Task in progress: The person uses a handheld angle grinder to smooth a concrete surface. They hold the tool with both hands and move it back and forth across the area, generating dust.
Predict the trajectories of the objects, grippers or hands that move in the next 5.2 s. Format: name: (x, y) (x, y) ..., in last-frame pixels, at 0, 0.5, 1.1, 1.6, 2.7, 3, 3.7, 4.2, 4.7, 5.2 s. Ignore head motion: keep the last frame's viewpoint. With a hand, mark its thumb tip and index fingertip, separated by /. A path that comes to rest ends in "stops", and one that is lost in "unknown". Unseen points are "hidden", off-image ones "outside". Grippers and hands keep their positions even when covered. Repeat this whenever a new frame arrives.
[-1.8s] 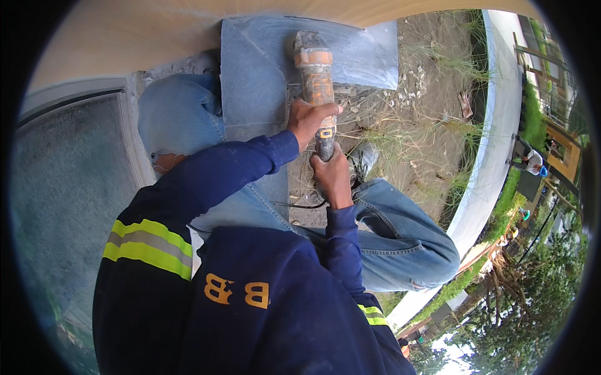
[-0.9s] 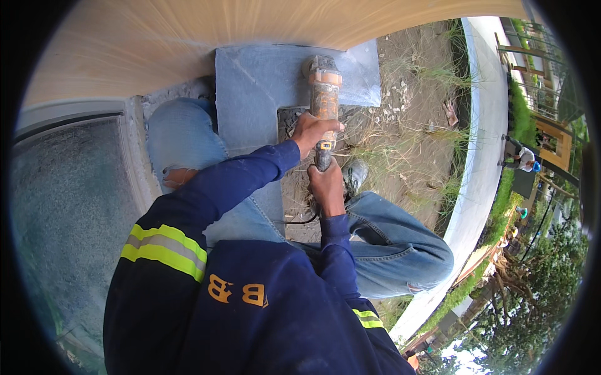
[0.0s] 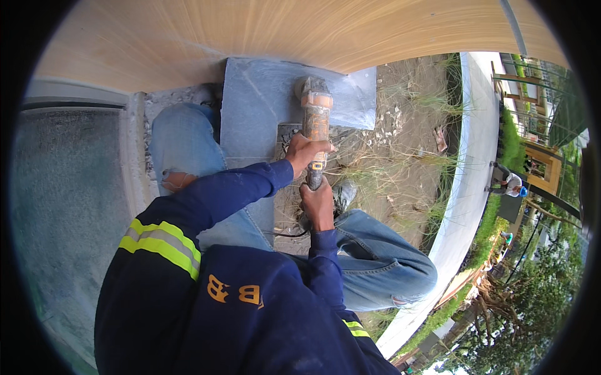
orange corded angle grinder: (316, 128) (311, 125) (310, 129) (315, 139) (316, 136) (312, 129) (314, 150) (316, 152) (325, 148) (316, 145)
left hand: (330, 146)/(325, 145) (328, 143)/(324, 141) (329, 148)/(324, 145) (332, 157)/(329, 153) (332, 157)/(328, 151) (328, 150)/(324, 146) (331, 171)/(327, 165) (332, 172)/(327, 167) (337, 171)/(334, 165) (331, 166)/(327, 161)
right hand: (304, 187)/(311, 181) (303, 184)/(313, 178) (307, 188)/(316, 182) (307, 195)/(317, 189) (307, 194)/(316, 187) (303, 188)/(312, 182) (307, 206)/(316, 199) (306, 208)/(315, 202) (309, 206)/(317, 199) (307, 202)/(315, 195)

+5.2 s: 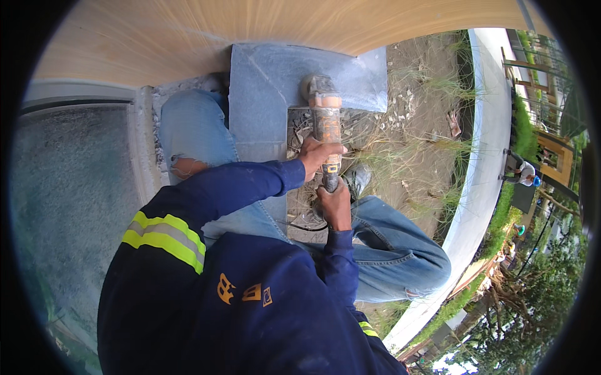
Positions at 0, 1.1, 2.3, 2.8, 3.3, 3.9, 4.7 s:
orange corded angle grinder: (328, 128) (326, 131) (339, 130) (354, 132) (344, 130) (340, 131) (350, 139)
left hand: (344, 149)/(339, 145) (343, 152)/(339, 147) (351, 151)/(347, 147) (362, 152)/(357, 147) (355, 150)/(351, 145) (352, 150)/(349, 147) (358, 159)/(355, 154)

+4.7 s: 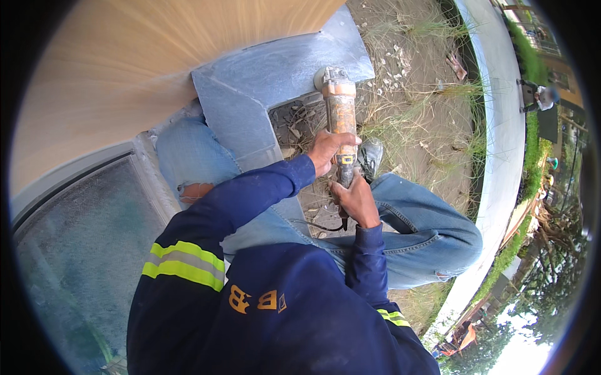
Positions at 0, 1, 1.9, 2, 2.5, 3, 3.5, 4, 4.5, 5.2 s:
orange corded angle grinder: (343, 120) (326, 134) (326, 128) (324, 131) (327, 129) (322, 128) (299, 130) (313, 114) (337, 116) (329, 114)
left hand: (356, 140)/(354, 134) (342, 163)/(338, 147) (342, 153)/(339, 141) (341, 156)/(339, 144) (342, 155)/(342, 143) (340, 152)/(340, 143) (304, 147)/(310, 142) (333, 153)/(335, 140) (264, 149)/(252, 140) (209, 75)/(198, 70)
right hand: (335, 182)/(345, 176) (309, 129)/(331, 114) (309, 121)/(331, 109) (308, 125)/(329, 112) (311, 124)/(333, 112) (308, 122)/(329, 108) (287, 127)/(311, 107) (306, 112)/(330, 98) (316, 103)/(331, 90) (310, 102)/(322, 89)

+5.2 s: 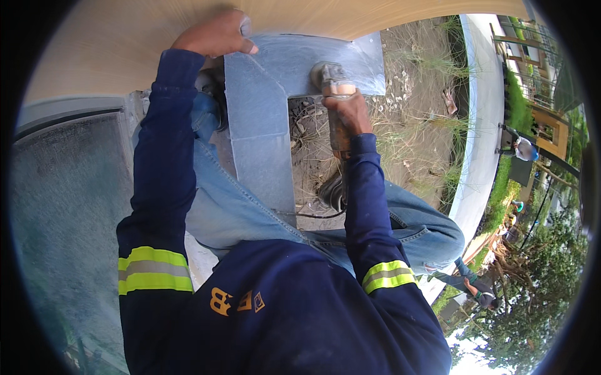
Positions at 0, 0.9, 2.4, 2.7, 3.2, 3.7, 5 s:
orange corded angle grinder: (340, 116) (335, 125) (330, 118) (311, 117) (330, 109) (346, 111) (348, 102)
left hand: (257, 44)/(242, 36) (252, 13)/(230, 12) (247, 12)/(224, 17) (245, 13)/(222, 19) (249, 13)/(226, 15) (257, 10)/(230, 19) (251, 9)/(227, 19)
right hand: (327, 101)/(338, 92) (322, 106)/(332, 95) (319, 108)/(337, 99) (297, 109)/(318, 93) (313, 98)/(334, 86) (331, 94)/(348, 88) (334, 83)/(345, 78)

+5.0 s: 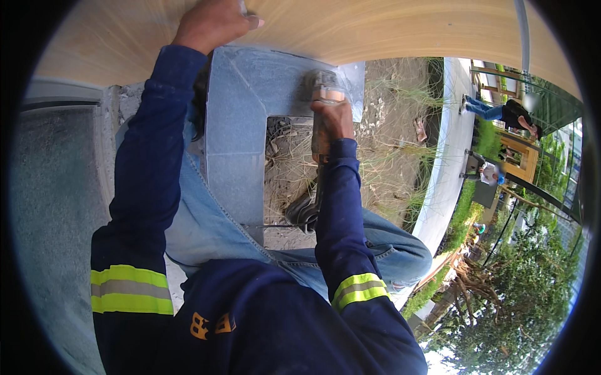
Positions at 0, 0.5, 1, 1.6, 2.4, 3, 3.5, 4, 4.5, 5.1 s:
orange corded angle grinder: (325, 126) (296, 131) (319, 136) (333, 135) (345, 137) (361, 155) (352, 150) (355, 146) (344, 142) (385, 130)
left hand: (254, 22)/(227, 27) (253, 21)/(225, 29) (251, 20)/(224, 26) (246, 19)/(213, 25) (250, 58)/(236, 41) (330, 125)/(329, 95) (246, 81)/(231, 52) (260, 83)/(254, 55) (272, 216)/(277, 192) (277, 188)/(269, 175)
right hand: (314, 106)/(325, 102) (284, 117)/(301, 104) (309, 120)/(325, 116) (322, 117)/(337, 116) (345, 121)/(348, 120) (371, 137)/(373, 134) (357, 132)/(361, 128) (354, 130)/(361, 123) (341, 124)/(348, 116) (410, 109)/(409, 108)

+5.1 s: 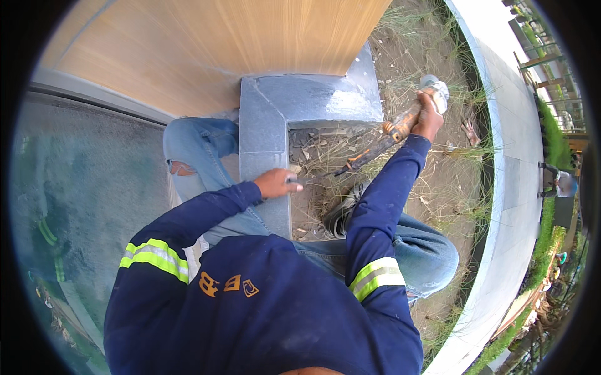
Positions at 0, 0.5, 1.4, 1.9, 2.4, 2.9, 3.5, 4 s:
orange corded angle grinder: (407, 122) (415, 144) (340, 121) (349, 118) (322, 122) (316, 123) (313, 135) (315, 139)
left hand: (301, 186)/(299, 178) (306, 184)/(305, 177) (308, 166)/(313, 161) (305, 162)/(312, 159) (306, 159)/(313, 156) (322, 164)/(321, 153) (328, 161)/(329, 153) (328, 157)/(328, 150)
right hand: (421, 91)/(426, 94) (419, 116)/(426, 115) (329, 108)/(340, 104) (336, 105)/(349, 102) (309, 111)/(327, 108) (304, 115)/(322, 111) (298, 129)/(318, 122) (300, 130)/(321, 125)

